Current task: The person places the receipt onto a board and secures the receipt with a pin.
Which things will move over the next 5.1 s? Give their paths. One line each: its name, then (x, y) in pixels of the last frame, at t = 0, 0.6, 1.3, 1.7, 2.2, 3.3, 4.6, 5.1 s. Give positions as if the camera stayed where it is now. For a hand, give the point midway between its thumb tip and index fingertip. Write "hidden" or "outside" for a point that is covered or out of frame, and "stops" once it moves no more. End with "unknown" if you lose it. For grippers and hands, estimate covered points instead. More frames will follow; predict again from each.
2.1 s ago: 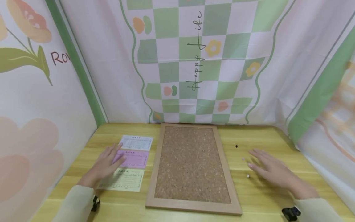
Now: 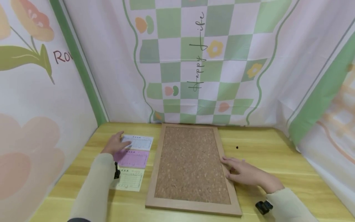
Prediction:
white receipt: (136, 142) (137, 142) (137, 143) (138, 142) (138, 142) (135, 140) (134, 133) (142, 132)
left hand: (134, 137) (135, 138) (136, 144) (137, 142) (136, 141) (131, 134) (129, 129) (137, 130)

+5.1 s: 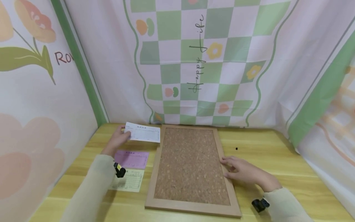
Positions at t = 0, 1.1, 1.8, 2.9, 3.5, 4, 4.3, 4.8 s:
white receipt: (142, 133) (162, 136) (172, 138) (181, 138) (186, 139) (189, 140) stops
left hand: (137, 130) (155, 134) (165, 136) (175, 135) (177, 135) (180, 136) (180, 137) (181, 139)
right hand: (229, 167) (221, 156) (213, 147) (206, 143) (212, 143) (215, 144) stops

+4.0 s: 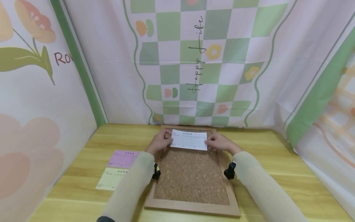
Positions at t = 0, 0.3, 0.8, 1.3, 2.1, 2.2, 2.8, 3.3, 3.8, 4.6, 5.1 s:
right hand: (214, 144) (215, 145) (215, 146) (216, 146) (215, 147) (215, 147) (216, 146) (216, 146) (217, 146) (231, 139) (242, 145)

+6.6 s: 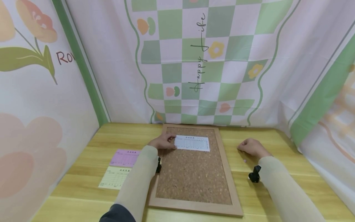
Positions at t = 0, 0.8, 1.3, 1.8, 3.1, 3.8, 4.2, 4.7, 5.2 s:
black push pin: (238, 148) (235, 144) (228, 141) (216, 140) (192, 135) stops
right hand: (247, 150) (244, 146) (235, 140) (224, 139) (200, 134) stops

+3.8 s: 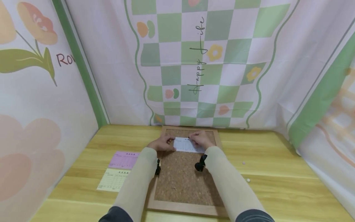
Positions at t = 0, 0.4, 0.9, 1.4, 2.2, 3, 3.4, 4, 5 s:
right hand: (197, 137) (197, 137) (197, 138) (197, 138) (197, 139) (198, 140) (200, 140) (209, 141) (223, 149)

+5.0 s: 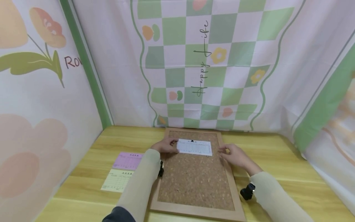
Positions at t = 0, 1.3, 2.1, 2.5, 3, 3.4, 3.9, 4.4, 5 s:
left hand: (186, 145) (186, 144) (184, 142) (176, 142) (159, 144) (146, 146) (135, 151) (132, 156) (131, 157)

